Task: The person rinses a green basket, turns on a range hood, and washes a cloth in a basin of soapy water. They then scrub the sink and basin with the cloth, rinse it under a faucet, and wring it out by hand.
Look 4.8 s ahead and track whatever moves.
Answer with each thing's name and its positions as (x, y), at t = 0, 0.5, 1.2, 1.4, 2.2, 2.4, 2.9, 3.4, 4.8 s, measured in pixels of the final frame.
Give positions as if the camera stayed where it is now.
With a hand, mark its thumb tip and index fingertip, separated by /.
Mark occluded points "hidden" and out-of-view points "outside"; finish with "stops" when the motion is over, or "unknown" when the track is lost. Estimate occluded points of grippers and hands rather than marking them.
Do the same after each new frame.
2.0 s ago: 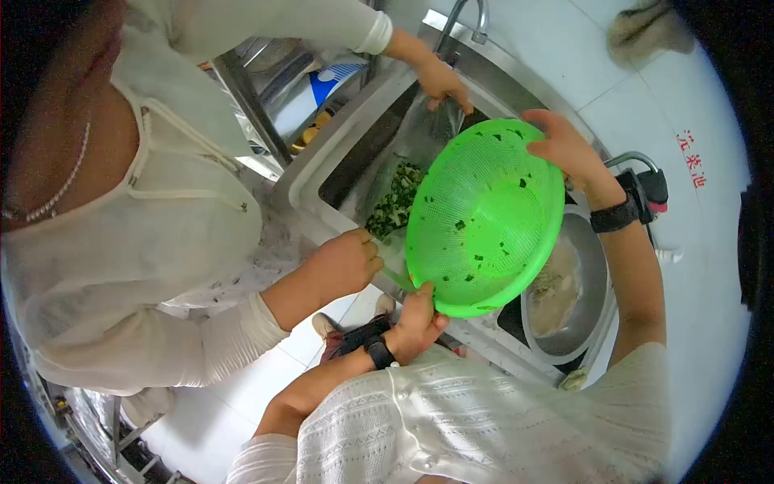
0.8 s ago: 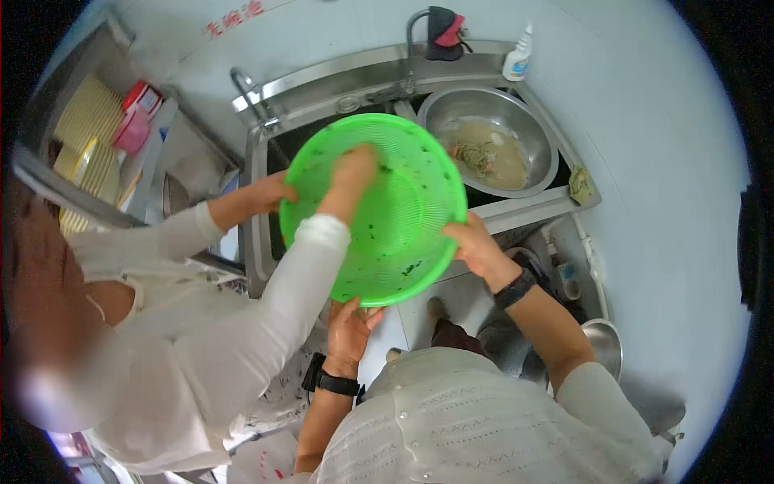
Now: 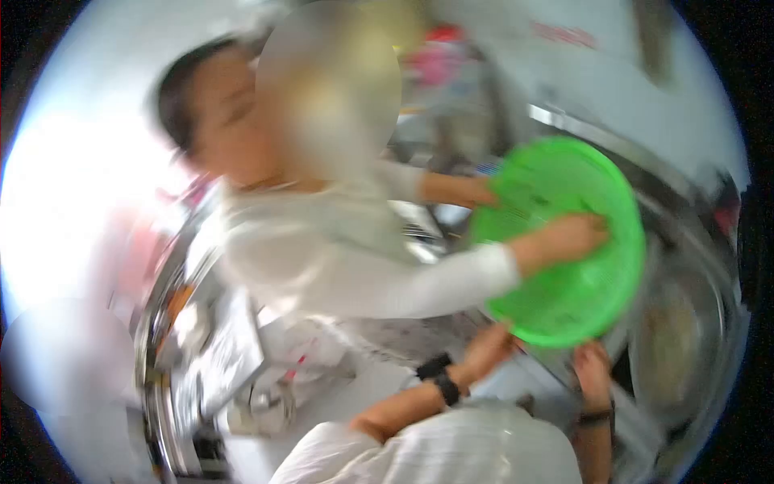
green plastic basket: (560, 242) (560, 242) (560, 242) (560, 242) (560, 242) (622, 348) (627, 364) outside outside
left hand: (510, 323)/(518, 330) (481, 340)/(490, 336) (449, 373)/(458, 376) (463, 387)/(470, 389) (513, 411)/(519, 412) (503, 415)/(511, 411) (438, 366)/(448, 366) (417, 388)/(422, 393) outside
right hand: (585, 347)/(587, 340) (563, 334)/(565, 319) (534, 402)/(536, 394) (531, 436)/(532, 431) (605, 436)/(598, 427) (602, 410)/(608, 401) (561, 423)/(578, 418) outside (136, 445)/(134, 444)

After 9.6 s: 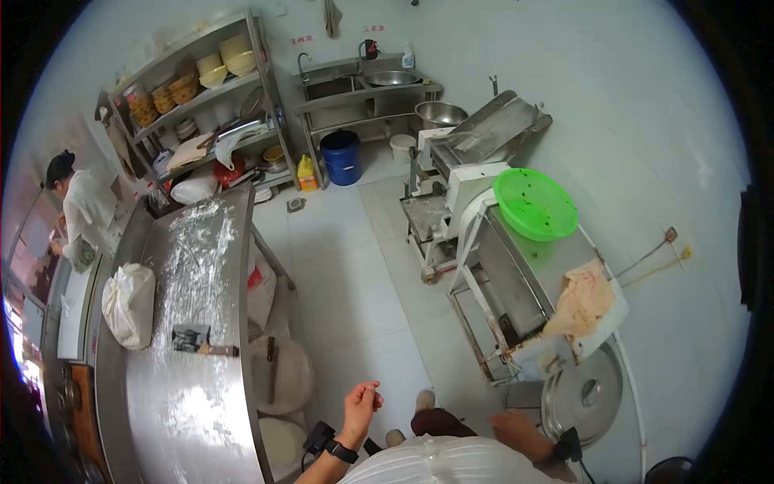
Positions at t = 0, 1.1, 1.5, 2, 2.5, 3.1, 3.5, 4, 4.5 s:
yellow detergent jug: (307, 174) (307, 174) (307, 174) (307, 174) (307, 174) (308, 169) (309, 170) (310, 169) (329, 115)
left hand: (372, 386)/(379, 387) (312, 142)/(316, 144) (289, 136)/(291, 140) (290, 142)/(290, 145) (299, 157)/(298, 159) (303, 167)/(304, 168) (305, 164)/(305, 166) (306, 163)/(306, 163) (327, 125)/(329, 130)
right hand: (496, 428)/(491, 421) (350, 127)/(348, 128) (331, 122)/(330, 122) (319, 141)/(317, 141) (309, 162)/(308, 161) (307, 167)/(305, 166) (309, 167)/(307, 166) (314, 166)/(312, 165) (362, 108)/(359, 106)

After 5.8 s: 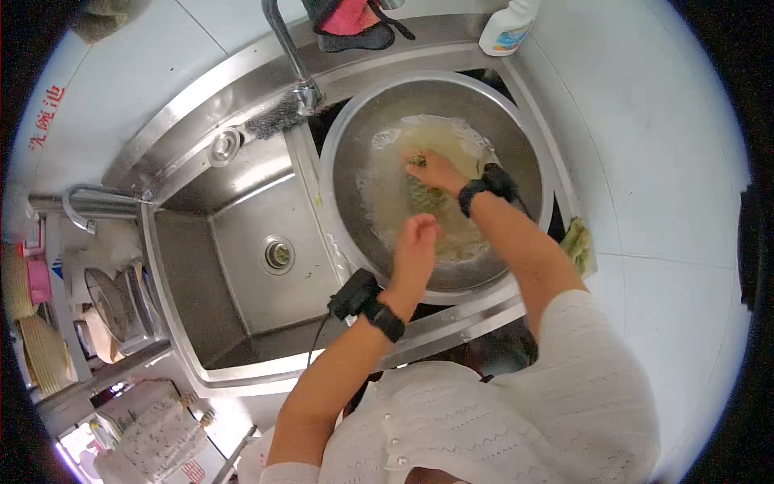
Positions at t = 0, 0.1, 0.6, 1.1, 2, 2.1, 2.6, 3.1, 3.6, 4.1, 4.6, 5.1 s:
green and orange cloth: (424, 188) (422, 186) (428, 190) (420, 214) (436, 198) (437, 186) (440, 193) (432, 214) (420, 205) (434, 187) (430, 193) (430, 180)
left hand: (432, 228)/(433, 221) (420, 209)/(422, 209) (413, 174)/(427, 172) (411, 171)/(417, 179) (427, 175)/(431, 176) (419, 167)/(426, 168) (430, 180)/(423, 178) (414, 164)/(429, 166) (415, 193)/(417, 203) (415, 174)/(418, 178) (427, 166)/(442, 169) (448, 168)/(437, 175)
right hand: (412, 176)/(410, 159) (427, 177)/(424, 152) (423, 221)/(419, 202) (415, 200)/(414, 196) (441, 187)/(438, 179) (456, 177)/(454, 166) (427, 205)/(422, 200) (430, 187)/(429, 181) (423, 224)/(420, 210) (453, 177)/(458, 172) (428, 198)/(436, 184) (433, 166)/(444, 156)

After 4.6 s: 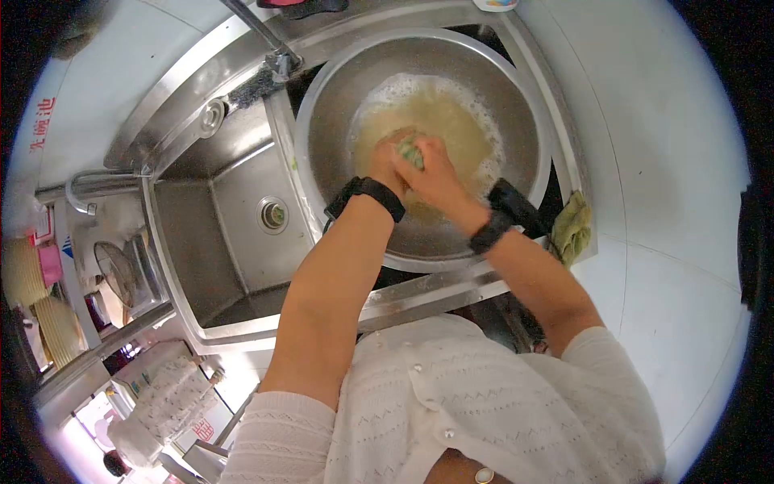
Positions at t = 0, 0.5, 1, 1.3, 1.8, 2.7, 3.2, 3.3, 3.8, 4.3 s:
green and orange cloth: (410, 155) (413, 141) (425, 149) (398, 155) (423, 170) (417, 165) (385, 147) (398, 164) (416, 142) (390, 170)
left hand: (404, 127)/(422, 130) (424, 129)/(415, 136) (425, 155)/(409, 131) (403, 155)/(410, 169) (416, 132)/(423, 131) (412, 138)/(414, 130) (392, 153)/(404, 161) (386, 146)/(399, 157) (382, 123)/(403, 122) (376, 151)/(395, 155)
right hand: (398, 161)/(410, 147) (409, 127)/(423, 116) (431, 143)/(431, 132) (421, 175)/(419, 170) (419, 156)/(420, 154) (419, 146)/(416, 140) (405, 175)/(402, 159) (398, 177)/(395, 166) (440, 149)/(442, 138) (393, 187)/(390, 176)

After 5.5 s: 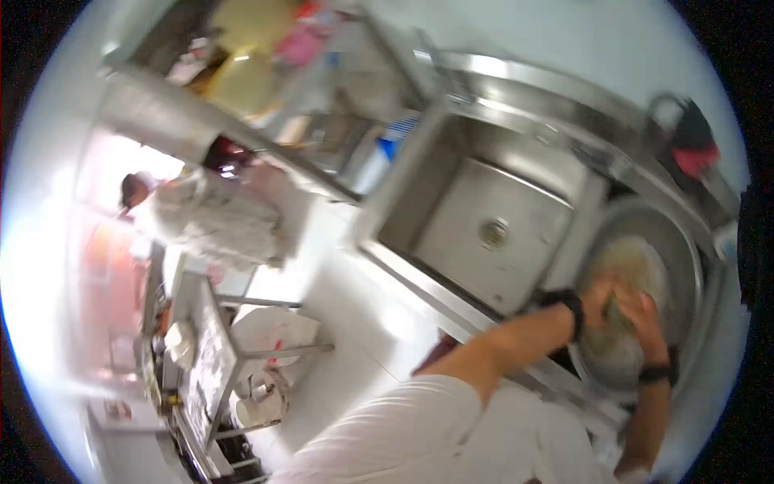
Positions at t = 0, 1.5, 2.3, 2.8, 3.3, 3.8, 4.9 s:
green and orange cloth: (617, 310) (451, 274) (392, 265) (384, 316) (388, 312) (410, 265) (415, 267)
yellow detergent jug: hidden hidden hidden hidden (408, 265) (430, 244) (432, 244)
left hand: (618, 289)/(627, 287) (449, 255)/(451, 244) (414, 237)/(427, 255) (381, 300)/(399, 300) (382, 272)/(384, 271) (421, 241)/(426, 235) (419, 245)/(422, 242)
right hand: (624, 306)/(619, 286) (446, 290)/(458, 274) (377, 280)/(384, 266) (378, 331)/(387, 325) (384, 309)/(387, 306) (408, 267)/(411, 262) (413, 268)/(415, 264)

